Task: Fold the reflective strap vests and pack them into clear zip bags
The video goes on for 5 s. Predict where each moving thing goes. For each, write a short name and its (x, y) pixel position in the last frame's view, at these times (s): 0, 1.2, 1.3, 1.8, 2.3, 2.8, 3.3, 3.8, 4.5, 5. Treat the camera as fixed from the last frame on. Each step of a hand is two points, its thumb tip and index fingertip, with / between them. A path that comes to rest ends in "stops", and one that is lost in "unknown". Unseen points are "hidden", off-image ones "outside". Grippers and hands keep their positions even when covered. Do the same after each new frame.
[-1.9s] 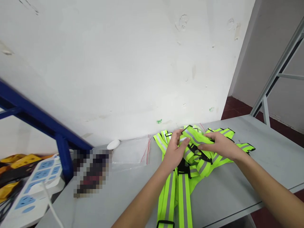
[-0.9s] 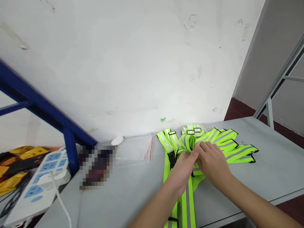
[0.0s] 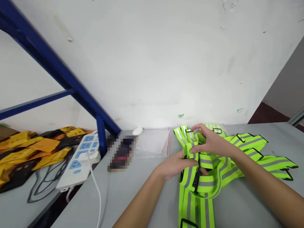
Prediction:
neon green reflective strap vest: (200, 168) (200, 163) (200, 163) (198, 168) (199, 166) (195, 164) (195, 156) (202, 155) (206, 152) (207, 156)
left hand: (199, 164)/(206, 157) (194, 152)/(189, 139) (195, 153)/(188, 140) (192, 154)/(191, 147) (195, 158)/(194, 147) (188, 144)/(190, 143) (185, 145)/(185, 139) (182, 143)/(181, 139) (187, 150)/(187, 143) (191, 148)/(194, 149)
right hand: (192, 151)/(192, 133) (188, 139)/(193, 140) (184, 145)/(192, 143) (180, 148)/(180, 142) (184, 144)/(184, 138) (182, 140)/(184, 131) (213, 155)/(211, 144) (237, 144)/(238, 141) (243, 130)/(243, 125) (194, 166)/(191, 156)

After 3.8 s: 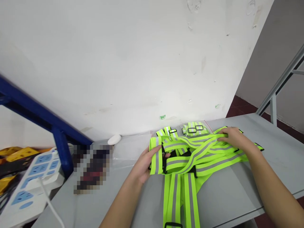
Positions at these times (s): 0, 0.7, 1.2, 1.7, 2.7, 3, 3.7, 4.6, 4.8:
neon green reflective strap vest: (186, 155) (189, 151) (189, 155) (187, 155) (190, 151) (194, 154) (192, 162) (211, 164) (211, 167)
left hand: (164, 146)/(164, 142) (170, 153)/(170, 145) (174, 150)/(177, 150) (169, 148)/(174, 149) (162, 147)/(167, 145) (169, 148)/(174, 146) (182, 159)/(185, 158) (216, 154)/(210, 154) (216, 155)/(212, 157)
right hand: (217, 138)/(218, 136) (221, 125)/(221, 120) (176, 169)/(173, 158) (178, 183)/(174, 162) (241, 140)/(225, 130) (244, 150)/(229, 136) (198, 176)/(187, 163) (213, 175)/(213, 153) (222, 178)/(210, 153)

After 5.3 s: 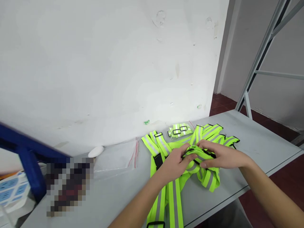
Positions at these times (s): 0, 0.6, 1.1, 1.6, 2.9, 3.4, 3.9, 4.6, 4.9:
neon green reflective strap vest: (202, 162) (206, 140) (191, 153) (184, 146) (188, 144) (193, 143) (194, 144) (195, 139) (191, 139)
left hand: (197, 153)/(194, 157) (194, 130)/(211, 146) (174, 165)/(193, 158) (155, 146)/(154, 143) (203, 125)/(199, 128) (199, 126)/(200, 127) (201, 129)/(197, 130) (196, 137)/(194, 134) (188, 146)/(190, 142)
right hand: (200, 167)/(199, 157) (204, 129)/(200, 127) (204, 111)/(202, 110) (202, 123)/(204, 122) (199, 134)/(199, 133) (201, 131)/(208, 136) (199, 132)/(201, 133) (202, 131)/(201, 128) (201, 125)/(201, 124)

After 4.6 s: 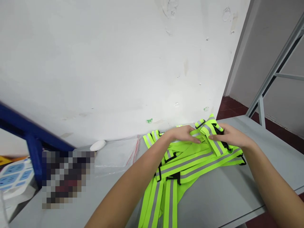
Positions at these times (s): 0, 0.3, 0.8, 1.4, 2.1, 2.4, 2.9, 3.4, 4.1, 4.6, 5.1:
neon green reflective strap vest: (199, 146) (195, 145) (187, 166) (186, 170) (187, 153) (183, 156) (179, 158) (177, 160) (170, 153) (168, 151) (167, 150)
left hand: (201, 143)/(199, 139) (191, 153)/(194, 149) (184, 152)/(187, 160) (180, 128)/(189, 130) (185, 149)/(188, 140) (178, 133)/(185, 135) (173, 146)/(174, 141) (169, 147)/(167, 141) (155, 144)/(159, 141) (154, 142)/(156, 139) (159, 147)/(154, 136)
right hand: (209, 137)/(208, 133) (208, 130)/(207, 129) (195, 144)/(187, 139) (193, 155)/(188, 157) (198, 145)/(192, 145) (194, 143)/(188, 144) (188, 153)/(183, 136) (186, 143)/(183, 136) (186, 149)/(183, 138) (179, 154)/(184, 137) (182, 146)/(167, 154)

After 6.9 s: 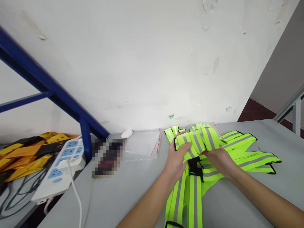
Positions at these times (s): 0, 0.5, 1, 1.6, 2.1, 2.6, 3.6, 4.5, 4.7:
neon green reflective strap vest: (198, 141) (204, 143) (202, 143) (197, 140) (197, 142) (198, 143) (202, 156) (211, 143) (211, 142)
left hand: (191, 141)/(184, 134) (200, 148)/(194, 136) (201, 148)/(198, 141) (190, 143)/(188, 141) (190, 144)/(191, 141) (190, 143)/(191, 142) (201, 152)/(200, 138) (163, 136)/(161, 134) (153, 145)/(151, 144)
right hand: (203, 149)/(211, 159) (201, 143)/(200, 145) (201, 147)/(218, 159) (214, 141)/(214, 141) (214, 142)/(215, 141) (216, 142)/(220, 141) (199, 155)/(199, 142) (210, 140)/(213, 131) (211, 140)/(214, 133)

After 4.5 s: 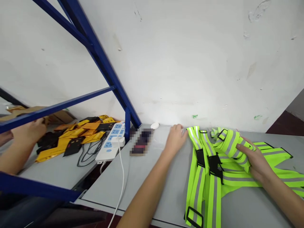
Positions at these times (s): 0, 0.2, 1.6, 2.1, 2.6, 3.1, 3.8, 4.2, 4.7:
neon green reflective strap vest: (234, 147) (234, 146) (215, 154) (214, 149) (217, 147) (214, 147) (213, 147) (211, 147) (205, 144)
clear zip bag: (167, 138) (167, 139) (201, 128) (201, 134) (205, 134) (202, 133) (202, 133) (199, 135) (187, 136)
left hand: (187, 132)/(185, 130) (176, 139)/(174, 138) (209, 149)/(212, 147) (206, 146)/(209, 149) (210, 147)/(211, 141) (209, 143)/(207, 152) (208, 148)/(206, 152) (207, 149)/(206, 156) (204, 148)/(203, 155)
right hand: (234, 143)/(237, 136) (234, 144)/(238, 138) (224, 162)/(213, 157) (225, 156)/(213, 150) (228, 151)/(216, 141) (226, 153)/(215, 145) (223, 153)/(214, 146) (221, 152)/(212, 145) (216, 150)/(206, 144)

